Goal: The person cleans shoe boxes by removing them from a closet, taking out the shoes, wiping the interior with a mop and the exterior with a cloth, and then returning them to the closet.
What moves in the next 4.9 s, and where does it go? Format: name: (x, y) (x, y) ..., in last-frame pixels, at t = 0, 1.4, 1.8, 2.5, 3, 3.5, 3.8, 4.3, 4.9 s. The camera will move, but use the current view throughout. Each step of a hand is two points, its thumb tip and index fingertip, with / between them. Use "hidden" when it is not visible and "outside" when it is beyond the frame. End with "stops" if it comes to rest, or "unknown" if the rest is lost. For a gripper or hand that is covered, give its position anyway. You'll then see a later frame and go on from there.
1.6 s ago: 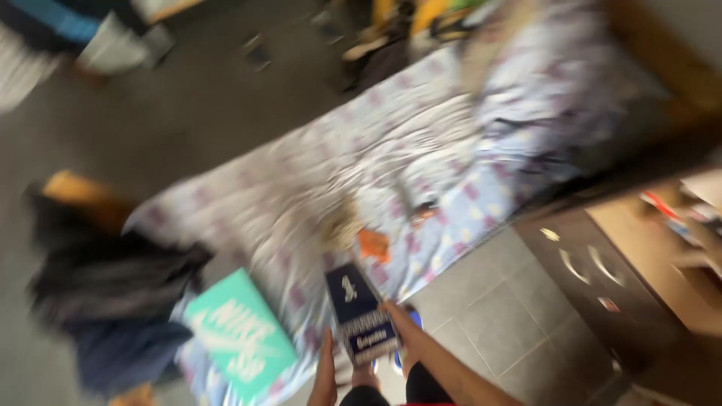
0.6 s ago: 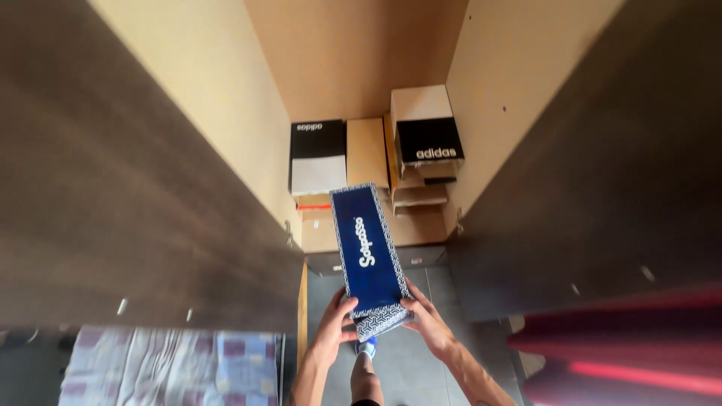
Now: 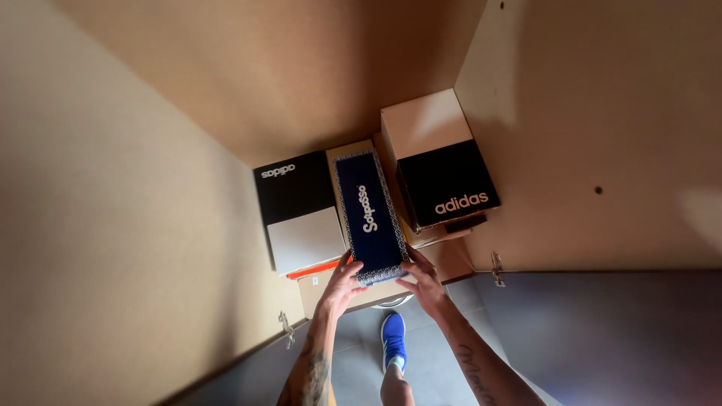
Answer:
navy blue patterned shoe box: (369, 217) (370, 193) (370, 193) hidden hidden hidden hidden hidden hidden
left hand: (365, 260)/(352, 248) (330, 382)/(336, 367) outside outside outside outside outside outside outside
right hand: (400, 259)/(402, 241) (428, 337)/(417, 330) outside outside outside outside outside outside outside

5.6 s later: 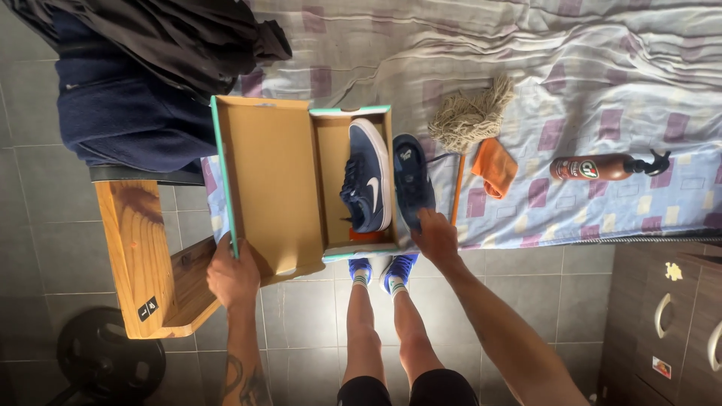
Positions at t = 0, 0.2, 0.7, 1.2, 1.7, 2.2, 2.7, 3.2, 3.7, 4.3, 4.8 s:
teal Nike SB shoe box: (314, 186) (292, 194) (274, 202) (269, 198) (263, 193) (264, 196) (317, 219) (439, 244) (439, 153) (364, 110) (325, 91)
navy Nike sneaker: (368, 176) (368, 176) (303, 191) (396, 236) (368, 196) (393, 211) stops
left hand: (239, 243)/(228, 234) (224, 255)/(213, 250) (212, 267)/(198, 259) (243, 258)/(217, 236) (284, 257)/(255, 235) (284, 258)/(256, 238) (293, 268)/(265, 252) (328, 275)/(346, 241) (379, 200)/(382, 193) (348, 195)/(331, 172) (311, 187)/(304, 169)
right hand: (413, 230)/(419, 217) (369, 220)/(369, 207) (333, 230)/(329, 229) (405, 217)/(420, 232) (359, 159)/(367, 166) (334, 188)/(353, 194) (396, 245)/(402, 262) (426, 230)/(445, 247) (453, 183)/(444, 182) (446, 217)/(430, 221) (408, 195)/(404, 193)

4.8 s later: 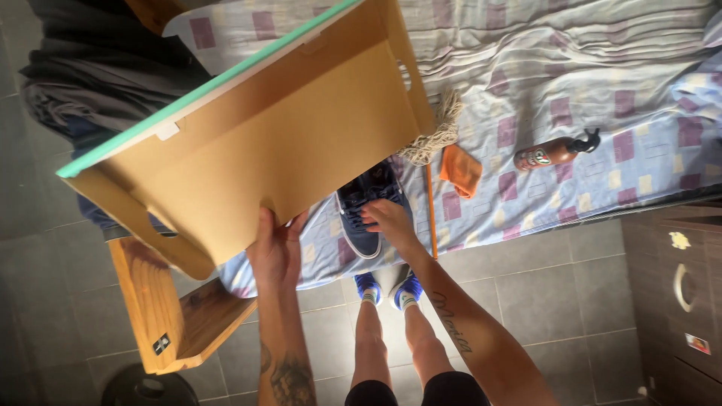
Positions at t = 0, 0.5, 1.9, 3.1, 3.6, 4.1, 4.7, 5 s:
teal Nike SB shoe box: (254, 135) (265, 148) outside outside outside outside outside outside
small string mop with orange handle: (429, 152) (430, 150) outside outside outside outside outside outside
left hand: (265, 213)/(258, 199) (267, 213)/(257, 205) outside outside outside outside outside outside
right hand: (368, 208)/(368, 207) (431, 236)/(427, 237) outside outside outside outside outside outside

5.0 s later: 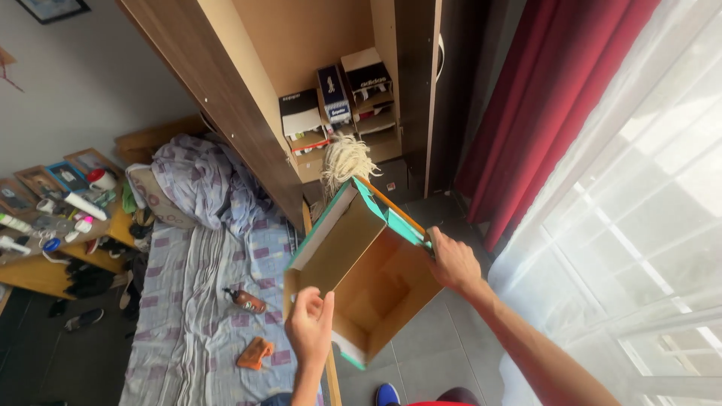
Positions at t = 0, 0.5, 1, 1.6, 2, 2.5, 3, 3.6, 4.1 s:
teal Nike SB shoe box: (361, 271) (378, 295) (329, 245) (361, 208) (362, 230) (367, 231) (349, 224) (341, 222) (365, 242)
small string mop with orange handle: (354, 176) (332, 183) (396, 231) (362, 265) (392, 205) (380, 220) (363, 277) (366, 267) (370, 283)
left hand: (333, 293)/(324, 289) (336, 303)/(331, 316) (302, 267)/(313, 271) (323, 239)/(328, 239) (325, 255)/(323, 246) (330, 259)/(328, 253) (316, 255)/(314, 244) (314, 253)/(311, 243) (333, 266)/(333, 266)
right hand: (434, 254)/(434, 247) (417, 241)/(422, 234) (473, 310)/(475, 322) (421, 313)/(434, 327) (467, 268)/(467, 275) (442, 282)/(444, 291) (455, 321)/(471, 328) (467, 317)/(465, 316) (455, 310)/(459, 316)

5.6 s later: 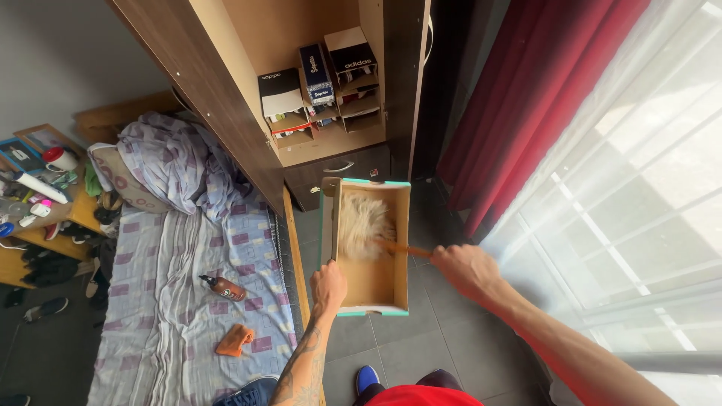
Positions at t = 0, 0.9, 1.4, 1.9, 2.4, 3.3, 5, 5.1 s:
teal Nike SB shoe box: (367, 248) (315, 261) (274, 357) outside outside (171, 403) (125, 404) outside
small string mop with orange handle: (372, 233) (404, 193) (335, 251) (238, 354) (195, 368) hidden hidden hidden
left hand: (335, 270)/(334, 275) (288, 296)/(291, 302) outside outside outside outside outside outside
right hand: (446, 263)/(449, 266) (493, 260)/(497, 272) (406, 291)/(412, 304) (308, 351)/(310, 351) (240, 364)/(251, 350) (210, 322)/(216, 333) (185, 368)/(177, 372) (198, 367)/(186, 369)

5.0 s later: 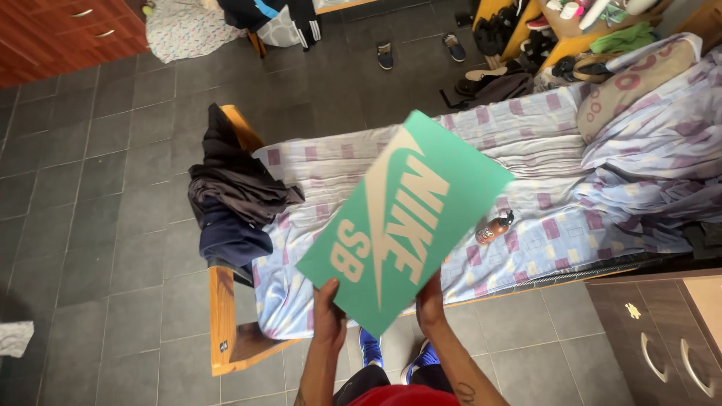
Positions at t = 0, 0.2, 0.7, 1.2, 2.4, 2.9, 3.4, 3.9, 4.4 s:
teal Nike SB shoe box: (403, 222) (374, 216) (360, 239) (350, 258) outside outside outside outside outside
orange cloth: (437, 236) (437, 236) (440, 241) (475, 250) outside outside outside outside outside
left hand: (338, 281)/(323, 259) (317, 277)/(323, 265) unknown
right hand: (429, 263)/(423, 247) (427, 266)/(424, 247) (440, 247)/(452, 258) (470, 257)/(475, 244) outside outside outside outside outside

